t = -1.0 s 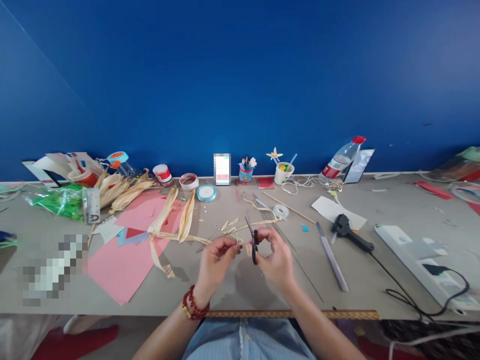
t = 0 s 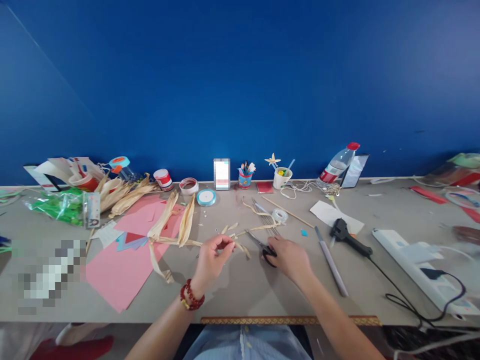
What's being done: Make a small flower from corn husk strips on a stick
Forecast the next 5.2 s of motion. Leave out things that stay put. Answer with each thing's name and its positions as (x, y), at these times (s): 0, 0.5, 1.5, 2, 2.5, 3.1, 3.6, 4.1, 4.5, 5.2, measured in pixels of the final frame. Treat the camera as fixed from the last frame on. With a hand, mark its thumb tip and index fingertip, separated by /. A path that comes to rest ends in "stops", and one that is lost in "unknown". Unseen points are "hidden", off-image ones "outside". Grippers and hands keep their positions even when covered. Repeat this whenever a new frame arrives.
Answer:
black hot glue gun: (346, 236) (346, 236) (346, 236) (346, 236) (345, 234) (345, 235) (354, 234) (368, 244) (288, 264) (271, 261)
small corn husk flower on a stem: (233, 240) (236, 245) (247, 250) (246, 250) (240, 248) (241, 248) (241, 248) (244, 248) (242, 245) (239, 248)
white paper sheet: (335, 216) (335, 216) (335, 216) (335, 216) (335, 216) (335, 216) (328, 227) stops
left hand: (234, 243)/(235, 247) (238, 244)/(238, 249) (244, 252)/(245, 254) (242, 253)/(245, 254) (235, 252)/(237, 252) (235, 254)/(237, 253) (235, 254)/(237, 254) (240, 251)/(242, 254) (238, 249)/(241, 250) (239, 250)/(239, 254)
right hand: (269, 254)/(272, 252) (262, 254)/(264, 256) (250, 244)/(253, 248) (250, 248)/(251, 249) (351, 242)/(356, 235) (348, 244)/(346, 235) (354, 244)/(360, 240) (354, 255)/(347, 250) (284, 276)/(271, 274) (267, 274)/(257, 279)

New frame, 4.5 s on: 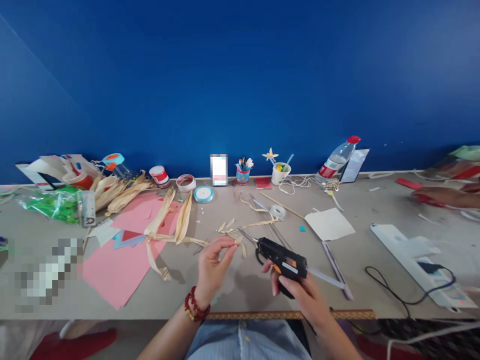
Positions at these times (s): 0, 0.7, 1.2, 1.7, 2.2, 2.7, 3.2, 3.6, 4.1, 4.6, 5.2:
black hot glue gun: (283, 262) (266, 259) (266, 261) (265, 261) (264, 261) (264, 263) (318, 241) (343, 239) (347, 243) stops
small corn husk flower on a stem: (238, 242) (235, 245) (235, 246) (235, 247) (233, 247) (233, 248) (232, 247) (236, 250) (243, 250) stops
left hand: (234, 246)/(237, 247) (235, 247)/(235, 251) (234, 248)/(234, 251) (234, 250)/(235, 254) (233, 250)/(234, 253) (232, 250)/(233, 252) (229, 247)/(228, 249) (233, 249)/(233, 252) (239, 252)/(239, 254) (239, 253)/(241, 255) (241, 254)/(241, 258)
right hand: (280, 273)/(267, 271) (262, 271)/(253, 276) (262, 274)/(254, 282) (261, 273)/(255, 283) (261, 274)/(254, 283) (259, 275)/(255, 286) (313, 250)/(315, 245) (355, 245)/(353, 239) (253, 252)/(253, 255) (251, 247)/(251, 254) (249, 246)/(248, 253)

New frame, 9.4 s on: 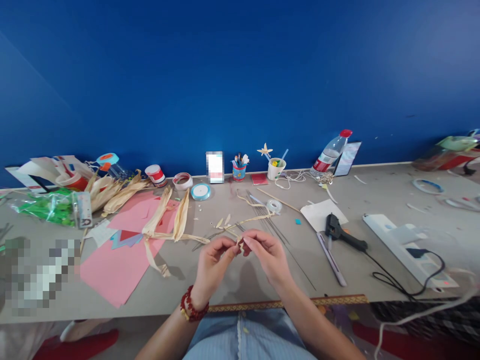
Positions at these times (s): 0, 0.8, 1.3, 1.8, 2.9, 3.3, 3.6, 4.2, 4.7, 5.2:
right hand: (245, 238)/(240, 244) (245, 240)/(240, 238) (245, 244)/(241, 242) (246, 243)/(245, 241) (246, 244)/(242, 240) (244, 248)/(246, 247) (245, 244)/(250, 245) (244, 243)/(250, 248) (244, 240)/(245, 246) (242, 240)/(244, 247)

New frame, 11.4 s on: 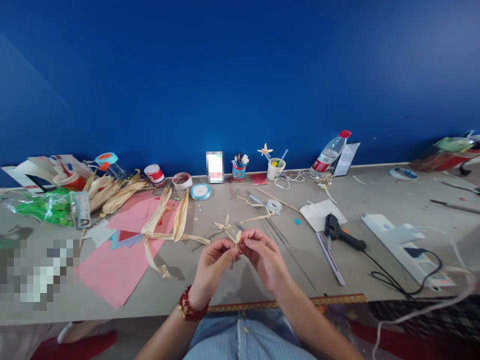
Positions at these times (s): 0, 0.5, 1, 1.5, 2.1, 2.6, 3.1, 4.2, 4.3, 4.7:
small corn husk flower on a stem: (237, 241) (239, 241) (239, 241) (239, 244) (240, 246) (231, 240) (209, 245) (225, 235) (227, 236) (230, 240)
left hand: (236, 247)/(236, 253) (236, 248)/(238, 255) (236, 249)/(237, 255) (236, 250)/(238, 257) (238, 251)/(240, 257) (230, 246)/(230, 251) (208, 248)/(208, 252) (222, 241)/(223, 244) (225, 243)/(226, 244) (228, 246)/(230, 247)
right hand: (245, 240)/(244, 241) (240, 248)/(242, 244) (240, 247)/(242, 247) (247, 240)/(246, 242) (245, 237)/(247, 246) (240, 252)/(241, 257) (242, 231)/(239, 230) (236, 231)/(232, 230) (238, 232)/(232, 229) (246, 229)/(243, 227)

